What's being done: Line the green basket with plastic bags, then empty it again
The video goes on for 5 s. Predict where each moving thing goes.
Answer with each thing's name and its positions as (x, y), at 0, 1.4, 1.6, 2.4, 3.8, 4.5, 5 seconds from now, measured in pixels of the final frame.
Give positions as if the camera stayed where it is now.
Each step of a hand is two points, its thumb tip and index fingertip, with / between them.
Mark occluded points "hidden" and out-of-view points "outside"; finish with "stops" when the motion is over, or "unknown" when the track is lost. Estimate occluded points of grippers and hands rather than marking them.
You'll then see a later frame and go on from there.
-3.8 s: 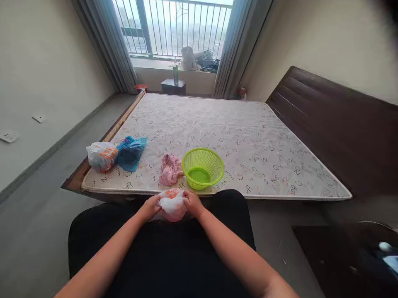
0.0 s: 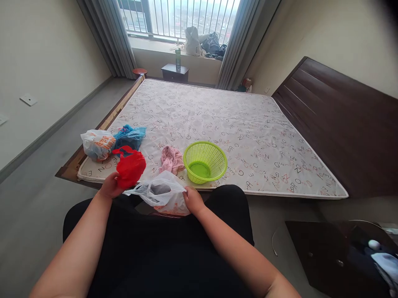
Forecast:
white plastic bag with orange print: (164, 194) (141, 160) (146, 162) (147, 164) stops
white plastic bag with orange print: (98, 144) (98, 144) (98, 144) (98, 144) (167, 201) (182, 202) (177, 195)
left hand: (122, 171)/(131, 170) (140, 169)/(141, 162) (155, 172)/(154, 164) (151, 169)/(150, 168) (179, 221)/(184, 228) (174, 188)/(176, 187) (163, 185)/(164, 185)

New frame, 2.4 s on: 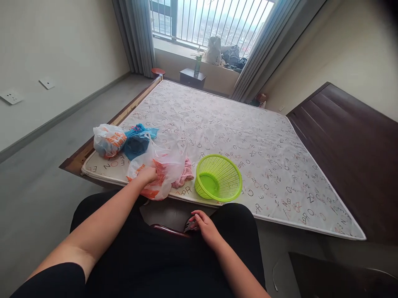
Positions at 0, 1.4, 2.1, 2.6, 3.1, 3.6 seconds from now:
white plastic bag with orange print: (109, 140) (174, 217) (188, 218) (183, 209) (186, 214) (189, 212)
left hand: (159, 173)/(157, 172) (190, 248)/(195, 260) (184, 202)/(185, 201) (172, 197)/(172, 197) (177, 211)/(186, 202) (176, 196)/(177, 195)
right hand: (194, 214)/(191, 215) (187, 222)/(187, 209) (211, 209)/(208, 211) (200, 211)/(205, 198) (200, 208)/(199, 207) (207, 206)/(202, 210)

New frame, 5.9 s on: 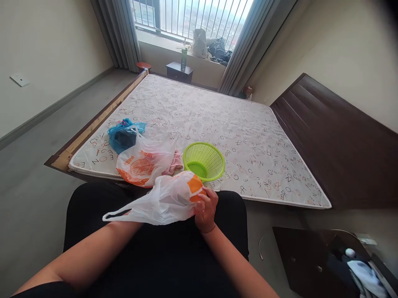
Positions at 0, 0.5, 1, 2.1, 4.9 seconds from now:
white plastic bag with orange print: (168, 199) (171, 199) (175, 182) (163, 191) (143, 159)
blue bag with red drawstring: (125, 136) (125, 136) (125, 136) (125, 136) (117, 117)
right hand: (198, 204)/(196, 195) (186, 194)/(183, 188) (205, 187)/(202, 186) (198, 184)/(191, 185) (205, 197)/(203, 198)

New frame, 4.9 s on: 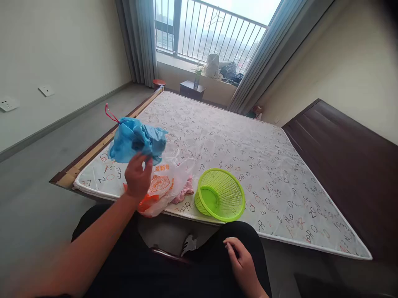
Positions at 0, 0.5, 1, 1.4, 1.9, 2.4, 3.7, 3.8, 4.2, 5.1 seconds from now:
blue bag with red drawstring: (137, 141) (182, 249) (187, 223) (188, 239) (188, 217) (188, 222) (191, 222) (191, 224) (188, 225) (187, 231)
left hand: (150, 162)/(150, 159) (173, 245)/(173, 240) (179, 213)/(178, 210) (182, 227)/(185, 213) (169, 210)/(171, 199) (173, 211)/(167, 213) (191, 231)/(188, 229) (192, 231)/(188, 230) (179, 209)/(176, 214) (187, 227)/(181, 223)

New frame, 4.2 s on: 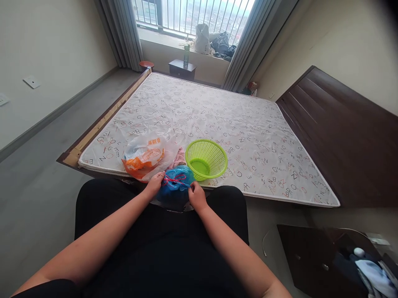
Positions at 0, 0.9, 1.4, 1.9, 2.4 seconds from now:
left hand: (167, 171)/(166, 178) (175, 184)/(172, 184) (164, 170)/(163, 175) (172, 177)/(170, 178) (171, 186)/(176, 178)
right hand: (190, 188)/(190, 189) (199, 179)/(198, 181) (197, 181)/(192, 185) (191, 184)/(190, 178) (182, 195)/(184, 194)

